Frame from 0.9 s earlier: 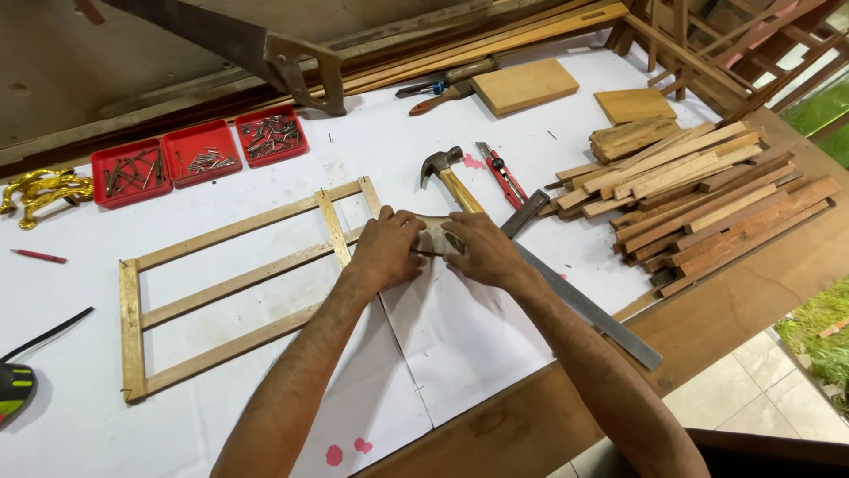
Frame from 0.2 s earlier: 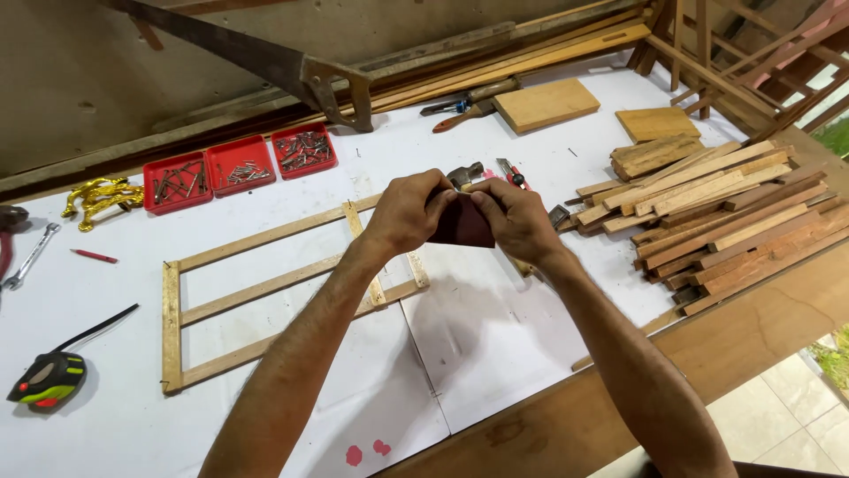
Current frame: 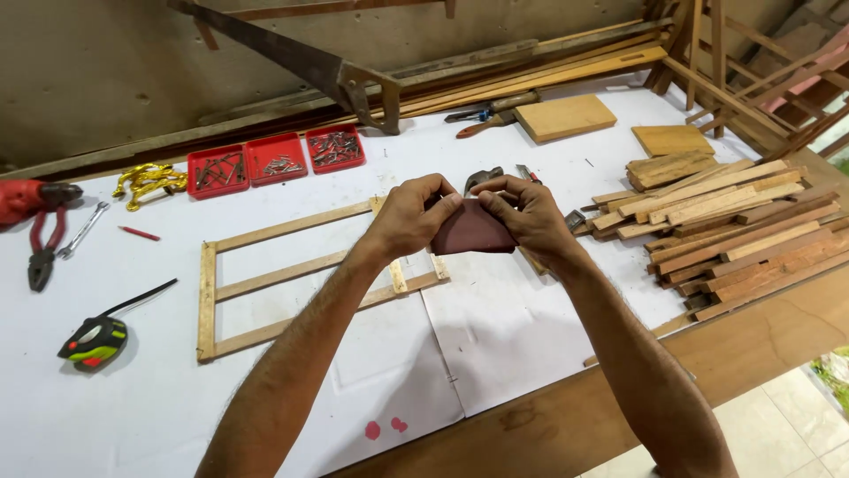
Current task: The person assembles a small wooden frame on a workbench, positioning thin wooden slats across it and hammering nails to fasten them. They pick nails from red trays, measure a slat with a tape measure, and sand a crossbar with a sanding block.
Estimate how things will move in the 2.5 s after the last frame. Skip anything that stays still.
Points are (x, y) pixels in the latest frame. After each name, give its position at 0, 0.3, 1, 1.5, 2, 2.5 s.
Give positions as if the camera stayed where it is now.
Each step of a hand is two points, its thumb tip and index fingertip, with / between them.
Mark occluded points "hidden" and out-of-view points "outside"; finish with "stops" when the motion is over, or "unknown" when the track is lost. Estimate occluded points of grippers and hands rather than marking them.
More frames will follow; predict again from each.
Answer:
dark red sandpaper piece: (471, 227) (422, 235) (383, 273) (384, 256) (376, 253) (376, 251)
left hand: (460, 198)/(456, 205) (402, 208)/(404, 222) (367, 291)/(372, 268) (373, 275)/(370, 259) (378, 273)/(373, 245) (367, 253)/(371, 237)
right hand: (482, 197)/(473, 195) (426, 252)/(418, 204) (407, 274)/(389, 258) (400, 268)/(386, 242) (397, 271)/(386, 244) (400, 253)/(379, 235)

